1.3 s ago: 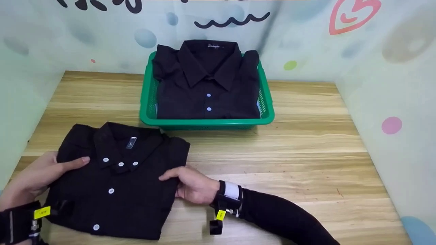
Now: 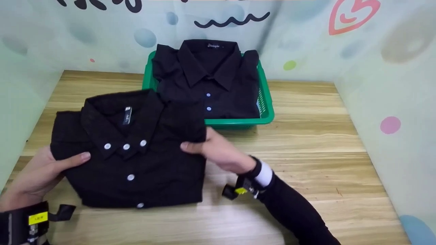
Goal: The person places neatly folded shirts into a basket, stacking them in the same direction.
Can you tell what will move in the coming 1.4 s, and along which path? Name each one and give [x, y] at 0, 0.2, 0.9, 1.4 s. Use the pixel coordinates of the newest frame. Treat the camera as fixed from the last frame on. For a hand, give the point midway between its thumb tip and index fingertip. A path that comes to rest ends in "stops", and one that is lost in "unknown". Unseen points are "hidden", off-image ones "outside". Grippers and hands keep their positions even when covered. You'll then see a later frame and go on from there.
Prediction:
folded black shirt with white collar buttons: [129, 155] [140, 148] [160, 139] [170, 132]
left hand: [90, 143] [99, 140] [114, 131] [121, 124]
right hand: [177, 140] [187, 130] [205, 118] [213, 116]

